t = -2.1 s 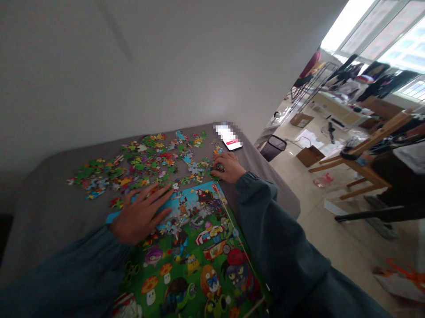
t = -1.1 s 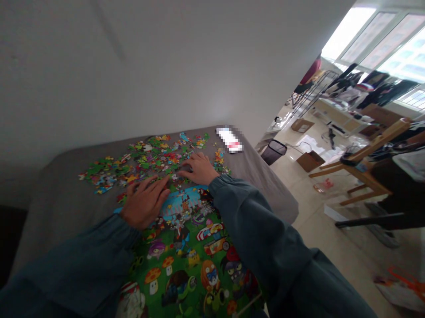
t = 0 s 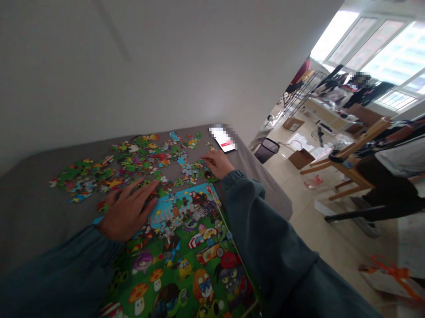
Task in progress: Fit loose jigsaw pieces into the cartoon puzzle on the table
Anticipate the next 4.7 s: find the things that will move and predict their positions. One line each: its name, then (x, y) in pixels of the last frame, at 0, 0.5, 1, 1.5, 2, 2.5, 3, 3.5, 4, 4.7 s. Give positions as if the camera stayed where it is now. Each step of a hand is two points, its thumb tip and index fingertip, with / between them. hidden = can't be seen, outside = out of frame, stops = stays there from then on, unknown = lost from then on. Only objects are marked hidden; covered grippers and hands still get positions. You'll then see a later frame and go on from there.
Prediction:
light blue jigsaw pieces: (184, 163) (184, 163) (184, 163) (184, 163) (184, 163) (184, 163) (181, 162) (179, 161) (187, 162) (202, 169)
right hand: (203, 161)/(198, 160) (193, 181)/(186, 175) (197, 175)/(192, 164) (201, 167)/(199, 153) (192, 179)/(189, 170) (202, 165)/(200, 157) (181, 175)/(179, 168) (172, 164)/(174, 155) (182, 168)/(183, 162) (196, 176)/(193, 169)

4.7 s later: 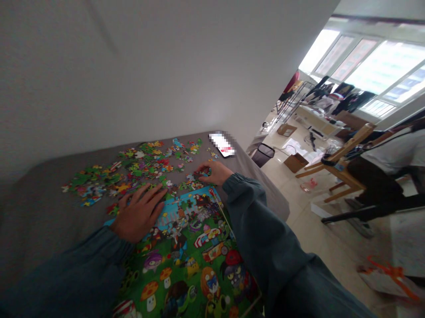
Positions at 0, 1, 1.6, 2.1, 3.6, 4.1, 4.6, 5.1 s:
right hand: (199, 180)/(196, 173) (192, 175)/(187, 171) (192, 175)/(187, 172) (189, 171)/(187, 170) (168, 180)/(162, 173) (171, 159)/(169, 150) (181, 166)/(177, 156) (203, 156)/(198, 144)

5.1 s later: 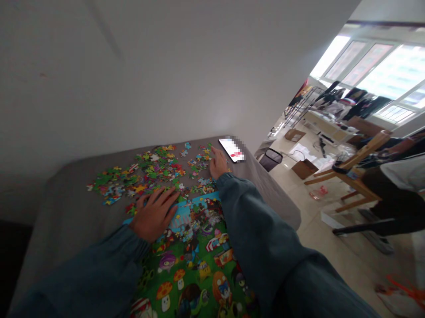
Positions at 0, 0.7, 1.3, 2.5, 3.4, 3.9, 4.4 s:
right hand: (213, 160)/(209, 148) (198, 166)/(200, 154) (189, 169)/(187, 161) (168, 174)/(167, 169) (174, 184)/(168, 177) (185, 178)/(178, 174) (184, 197)/(176, 173)

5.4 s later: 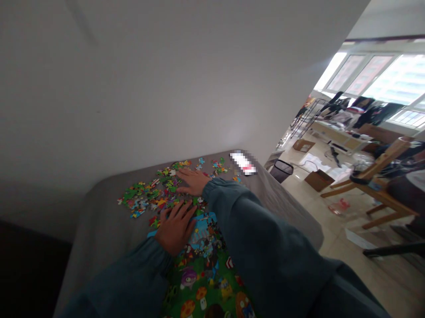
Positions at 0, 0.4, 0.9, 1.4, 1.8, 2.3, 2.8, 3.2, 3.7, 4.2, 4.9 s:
left hand: (193, 218)/(197, 207) (193, 218)/(197, 207) (193, 218)/(198, 207) (193, 218)/(197, 207) (194, 218)/(197, 206) (194, 218)/(198, 207) (194, 219)/(198, 205) (188, 213)/(193, 202) (132, 202)/(133, 199) (128, 213)/(144, 199) (174, 213)/(176, 212)
right hand: (177, 191)/(175, 174) (182, 185)/(185, 182) (178, 182)/(177, 175) (191, 187)/(186, 184) (205, 181)/(197, 166) (201, 184)/(198, 182) (208, 189)/(203, 178) (233, 184)/(228, 184) (233, 188)/(228, 187) (233, 189)/(227, 187) (231, 191)/(224, 190)

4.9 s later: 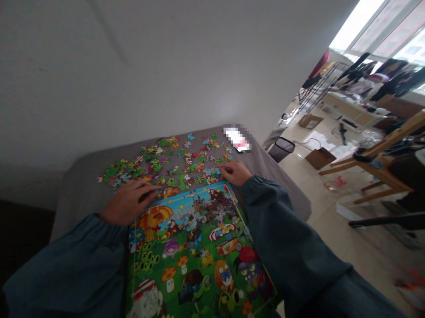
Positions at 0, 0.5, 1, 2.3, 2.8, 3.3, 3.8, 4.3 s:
left hand: (156, 192)/(162, 190) (168, 197)/(173, 185) unknown
right hand: (219, 169)/(213, 169) (224, 177)/(218, 166) (235, 159)/(230, 154) (234, 165)/(233, 156) (231, 157)/(231, 154) (228, 169)/(218, 171) (222, 171)/(216, 169) (214, 182)/(207, 174)

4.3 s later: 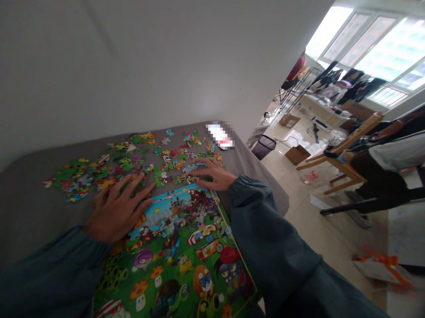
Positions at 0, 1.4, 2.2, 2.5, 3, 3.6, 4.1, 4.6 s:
left hand: (147, 197)/(152, 187) (151, 191)/(156, 180) (180, 180)/(183, 164) (175, 178)/(176, 160) (145, 245)/(149, 214) (155, 257)/(158, 224) (143, 264)/(143, 228) (139, 241)/(150, 214)
right hand: (196, 183)/(188, 174) (194, 170)/(192, 157) (193, 168)/(191, 154) (190, 167)/(189, 153) (192, 163)/(187, 153) (196, 170)/(190, 159) (197, 167)/(189, 165) (185, 199)/(180, 188)

